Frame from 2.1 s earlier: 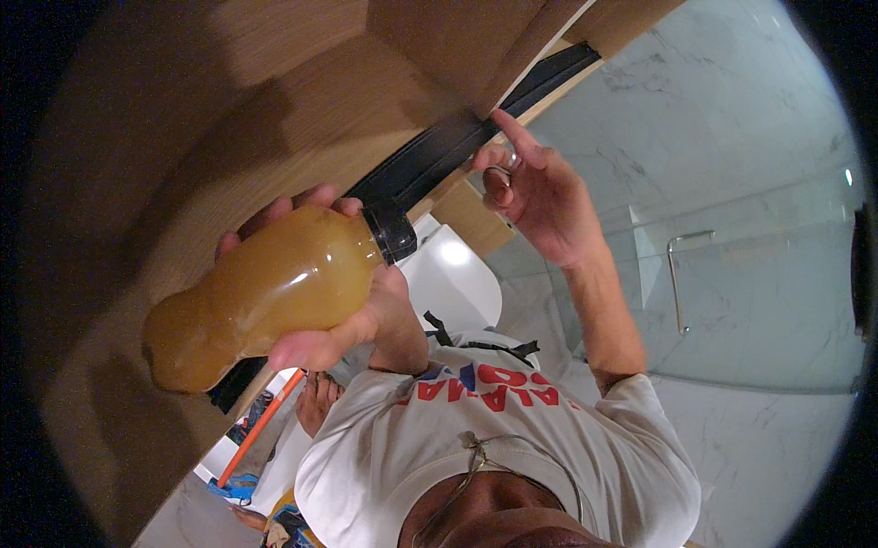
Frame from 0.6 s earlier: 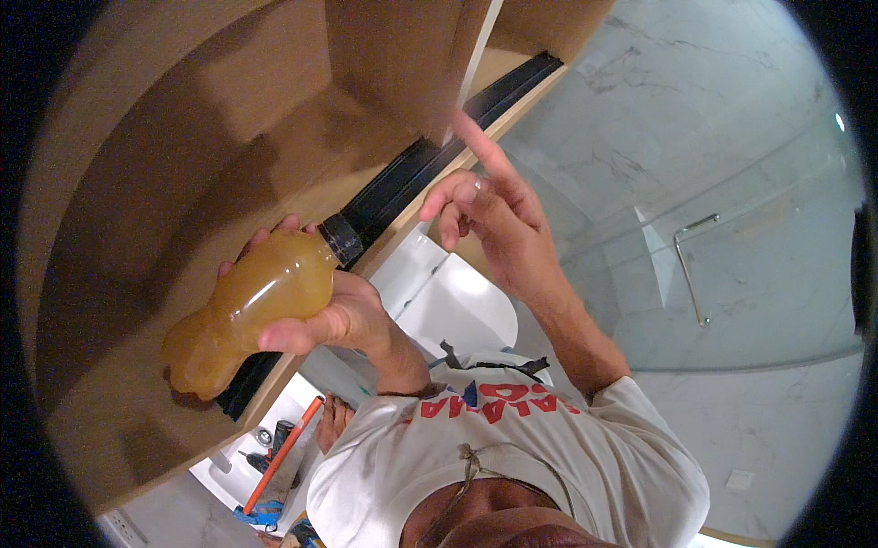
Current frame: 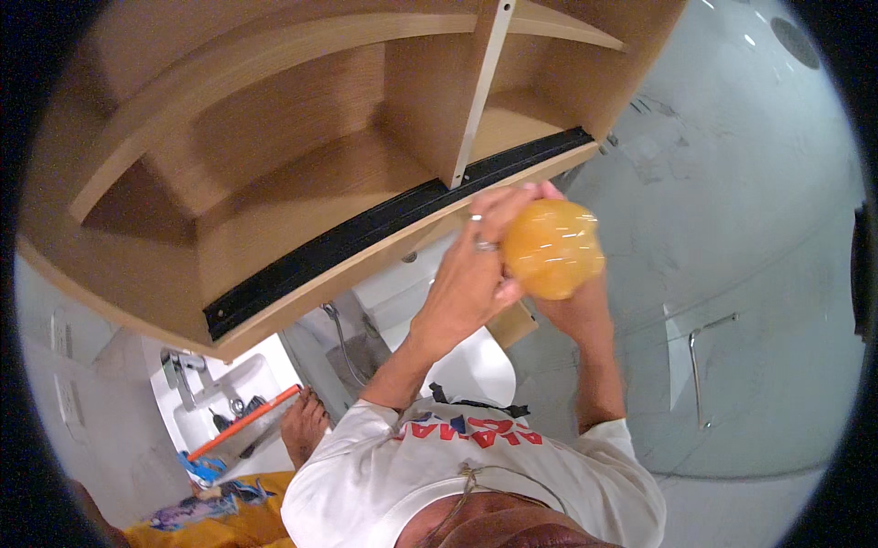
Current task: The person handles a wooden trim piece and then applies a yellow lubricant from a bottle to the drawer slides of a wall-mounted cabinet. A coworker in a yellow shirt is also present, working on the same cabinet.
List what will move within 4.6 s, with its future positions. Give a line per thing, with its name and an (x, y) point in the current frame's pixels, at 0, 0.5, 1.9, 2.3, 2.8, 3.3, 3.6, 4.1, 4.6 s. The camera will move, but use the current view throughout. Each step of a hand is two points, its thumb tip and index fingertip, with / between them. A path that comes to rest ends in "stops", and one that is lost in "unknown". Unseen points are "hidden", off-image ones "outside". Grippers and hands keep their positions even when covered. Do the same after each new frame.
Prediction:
plastic bottle of yellow liquid with black cap: (553, 248) (631, 198) (585, 122) (545, 181) (533, 189) (517, 204) (515, 213) (516, 201) (542, 167)
left hand: (534, 275)/(521, 192) (397, 191)/(335, 152) (355, 200)/(345, 181) (355, 201)/(346, 183) (355, 200)/(347, 180) (357, 198)/(349, 178) (358, 196)/(353, 177) (357, 199)/(353, 178) (353, 202)/(350, 182)
right hand: (505, 264)/(528, 192) (619, 218)/(627, 159) (574, 120)/(584, 87) (503, 178)/(565, 137) (491, 193)/(553, 151) (471, 211)/(525, 173) (471, 216)/(524, 185) (466, 207)/(523, 172) (485, 173)/(514, 118)

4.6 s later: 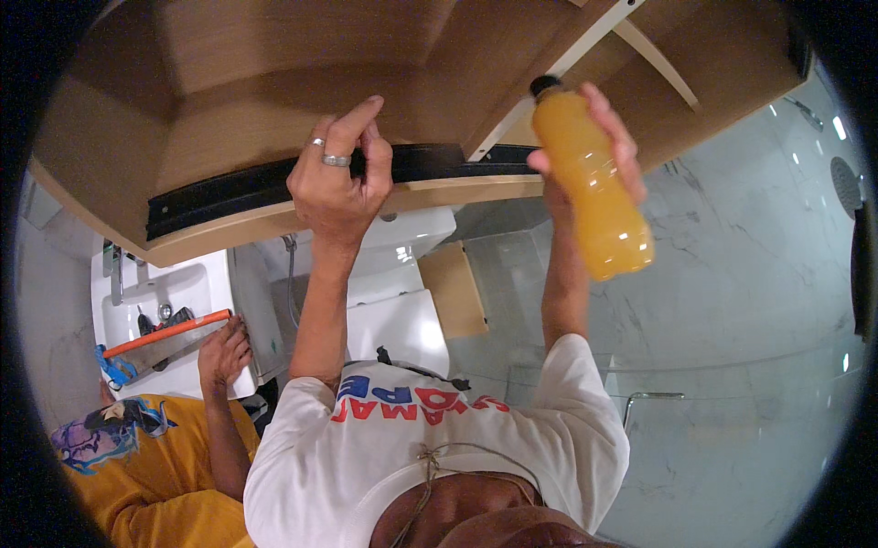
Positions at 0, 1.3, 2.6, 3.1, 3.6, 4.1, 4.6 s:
plastic bottle of yellow liquid with black cap: (591, 179) (733, 101) (748, 89) (794, 55) hidden hidden hidden
right hand: (530, 158)/(583, 118) (650, 52)/(732, 52) (696, 11)/(770, 36) unknown

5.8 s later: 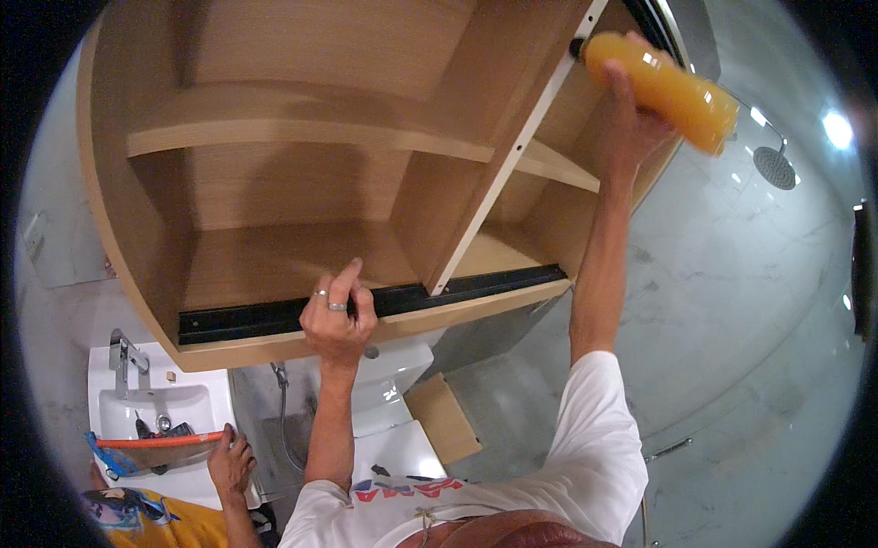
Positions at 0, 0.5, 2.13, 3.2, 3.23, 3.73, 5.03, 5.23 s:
plastic bottle of yellow liquid with black cap: (658, 89) (641, 105) (486, 528) (333, 327) (327, 319) (351, 324) (360, 339) (360, 339)
left hand: (352, 280)/(356, 259) (352, 278)/(354, 258) (457, 526)/(463, 506) (346, 340)/(339, 332) (345, 337)/(337, 329) (362, 338)/(344, 323) (493, 545)/(490, 530) outside/(489, 542)
right hand: (612, 61)/(643, 51) (581, 86)/(623, 72) (476, 505)/(466, 522) outside outside outside outside outside

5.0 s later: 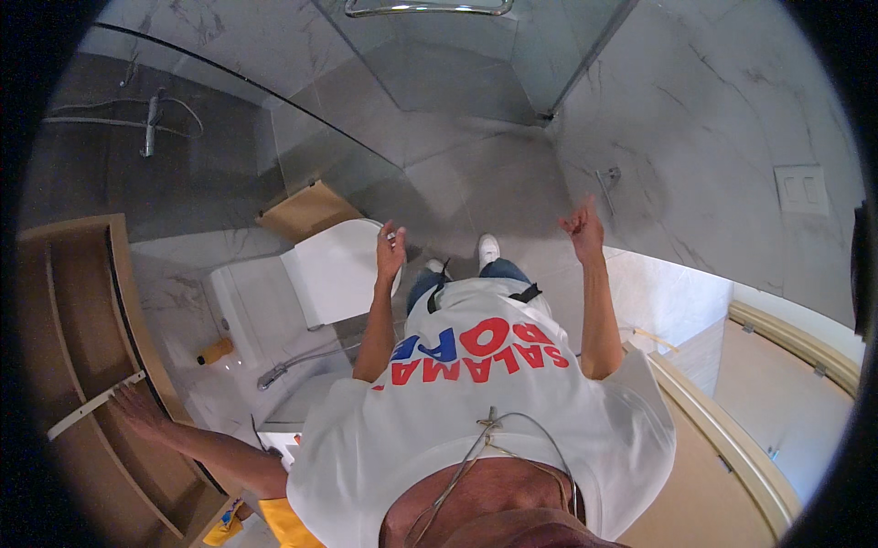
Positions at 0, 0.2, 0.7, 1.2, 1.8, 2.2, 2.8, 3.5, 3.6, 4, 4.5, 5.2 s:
left hand: (403, 230)/(391, 222) (427, 226)/(417, 214) (464, 250)/(460, 242) (476, 260)/(466, 253) (494, 292)/(483, 287) (525, 272)/(517, 267) (524, 320)/(514, 313) (507, 368)/(504, 361) (503, 372)/(503, 367) (488, 386)/(487, 381) (488, 393)/(495, 390) (502, 375)/(502, 371)
right hand: (588, 200)/(580, 218) (596, 226)/(586, 230) (582, 286)/(572, 284) (624, 256)/(617, 269) (651, 290)/(642, 304) (640, 290)/(629, 303) (640, 276)/(634, 289) (613, 300)/(615, 310) (600, 315)/(601, 323) (571, 350)/(564, 346) (546, 342)/(555, 347) (586, 318)/(584, 327)

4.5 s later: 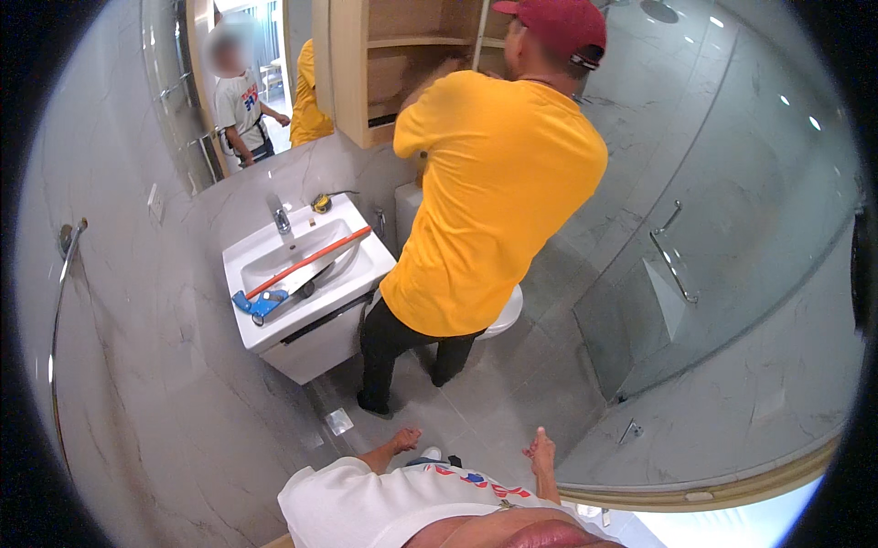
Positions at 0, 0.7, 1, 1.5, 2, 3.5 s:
left hand: (422, 430)/(421, 438) (455, 432)/(448, 436) (463, 439)/(455, 445) (472, 452)/(464, 456) (478, 446)/(471, 453) (489, 425)/(473, 426)
right hand: (541, 429)/(535, 444) (576, 446)/(561, 456) (596, 456)/(584, 460) (603, 464)/(594, 478) (607, 469)/(600, 475) (602, 455)/(591, 465)

